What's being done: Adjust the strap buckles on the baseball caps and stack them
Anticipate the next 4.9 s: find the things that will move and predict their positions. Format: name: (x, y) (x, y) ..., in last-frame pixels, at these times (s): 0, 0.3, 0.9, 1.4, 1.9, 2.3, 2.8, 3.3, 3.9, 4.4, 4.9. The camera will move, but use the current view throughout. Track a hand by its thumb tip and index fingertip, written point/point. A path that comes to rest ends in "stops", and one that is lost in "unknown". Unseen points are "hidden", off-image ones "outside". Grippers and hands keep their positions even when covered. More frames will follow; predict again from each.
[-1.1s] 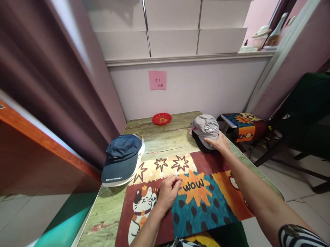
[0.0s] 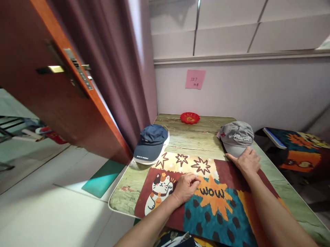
navy baseball cap: (151, 143) (151, 143) (154, 141) (153, 142) (156, 129) (164, 129) (197, 145) (203, 144) (202, 152) (198, 145) (198, 151)
left hand: (199, 183)/(202, 186) (171, 154)/(168, 147) (152, 133)/(148, 133) (148, 127)/(148, 130) (150, 115)/(151, 119) (160, 113)/(161, 117) (191, 121)/(189, 127) (181, 134)/(198, 133) (178, 132)/(197, 128) (181, 124)/(188, 126) (187, 145)/(190, 142)
right hand: (227, 153)/(249, 147) (227, 143)/(250, 137) (223, 131)/(221, 133) (224, 130)/(221, 131) (215, 131)/(211, 133) (201, 137)/(197, 139) (215, 132)/(200, 132) (231, 131)/(213, 127) (226, 131)/(212, 128) (220, 128)/(215, 131) (217, 145)/(212, 141)

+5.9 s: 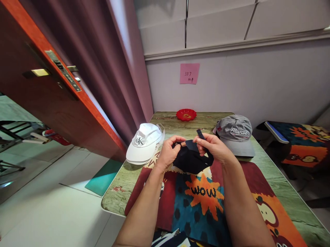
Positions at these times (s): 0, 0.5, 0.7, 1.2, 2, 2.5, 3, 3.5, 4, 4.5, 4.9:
left hand: (182, 144)/(185, 141) (187, 146)/(189, 141) (189, 146)/(191, 141) (184, 144)/(188, 143) (185, 145)/(184, 142) (185, 144)/(186, 142) (185, 145)/(186, 142) (184, 146)/(186, 142) (184, 148)/(184, 143) stops
right hand: (195, 139)/(194, 142) (188, 143)/(189, 146) (188, 143)/(188, 145) (186, 143)/(187, 145) (191, 140)/(192, 145) (190, 141)/(192, 147) (190, 142)/(192, 147) (190, 143)/(192, 148) (187, 145)/(188, 149) (189, 145)/(191, 145) (190, 146)/(190, 148)

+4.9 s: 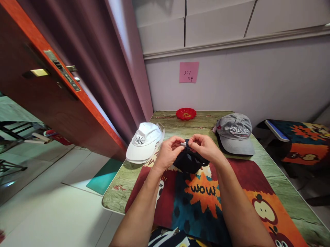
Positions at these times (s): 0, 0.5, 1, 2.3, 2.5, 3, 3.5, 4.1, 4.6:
left hand: (185, 148)/(185, 143) (182, 147)/(182, 142) (183, 148)/(186, 145) (181, 144)/(182, 150) (182, 145)/(181, 149) (182, 145)/(182, 149) (180, 145)/(178, 149) (175, 161)/(178, 154) (156, 132)/(171, 132)
right hand: (189, 145)/(190, 147) (190, 148)/(191, 149) (189, 146)/(189, 149) (190, 148)/(190, 150) (190, 146)/(191, 150) (190, 145)/(190, 149) (193, 147)/(197, 153) (200, 157)/(199, 158) (202, 132)/(196, 133)

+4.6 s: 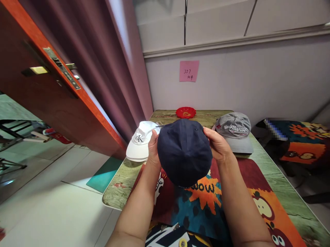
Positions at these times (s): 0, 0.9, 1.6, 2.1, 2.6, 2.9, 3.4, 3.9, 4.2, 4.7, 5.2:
navy baseball cap: (185, 152) (187, 142) (189, 148) (187, 148) (188, 148) (191, 149) (196, 142) (181, 124) (180, 121) (233, 119) (233, 124)
right hand: (201, 130)/(196, 131) (223, 124)/(201, 119) (207, 135)/(201, 135) (206, 135)/(199, 135) (208, 134)/(202, 137) (209, 137)/(204, 138) (215, 130)/(209, 129) (196, 133)/(194, 133) (195, 131)/(194, 129) (244, 130)/(248, 133) (246, 132)/(255, 137)

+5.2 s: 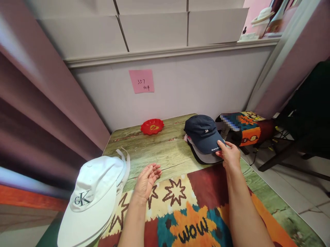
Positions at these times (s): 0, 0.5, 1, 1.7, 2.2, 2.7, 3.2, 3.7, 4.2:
white CK baseball cap: (92, 198) (92, 198) (92, 198) (92, 198) (97, 194) (90, 175) (162, 168) (169, 157) (160, 160)
left hand: (153, 166)/(154, 165) (153, 167)/(154, 165) (154, 167)/(155, 166) (124, 168)/(113, 166) (91, 185)/(88, 184) (72, 186)/(71, 182) (146, 164)/(144, 160) (150, 163)/(166, 166) (144, 163)/(157, 159)
right hand: (217, 140)/(224, 141) (204, 144)/(222, 137) (203, 145)/(222, 138) (200, 146)/(218, 131) (184, 151)/(189, 142) (175, 155)/(178, 149) (173, 154)/(172, 146) (176, 163)/(170, 153) (170, 171)/(171, 167)

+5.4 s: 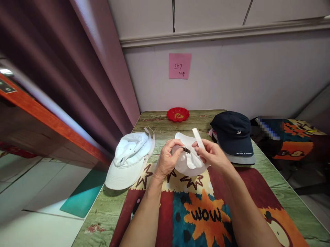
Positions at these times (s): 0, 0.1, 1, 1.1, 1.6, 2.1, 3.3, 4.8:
white CK baseball cap: (190, 155) (189, 157) (189, 156) (189, 155) (189, 152) (187, 150) (189, 148) (189, 151)
left hand: (182, 149)/(183, 148) (184, 150)/(187, 149) (187, 149)/(188, 146) (183, 147)/(182, 143) (183, 147)/(179, 142) (181, 145)/(177, 144) (182, 145)/(178, 145) (184, 146)/(182, 145)
right hand: (193, 148)/(192, 147) (188, 152)/(187, 152) (192, 145)/(190, 149) (197, 140)/(192, 141) (194, 143)/(191, 145) (191, 145)/(190, 147) (188, 148)/(188, 151) (194, 148)/(193, 152)

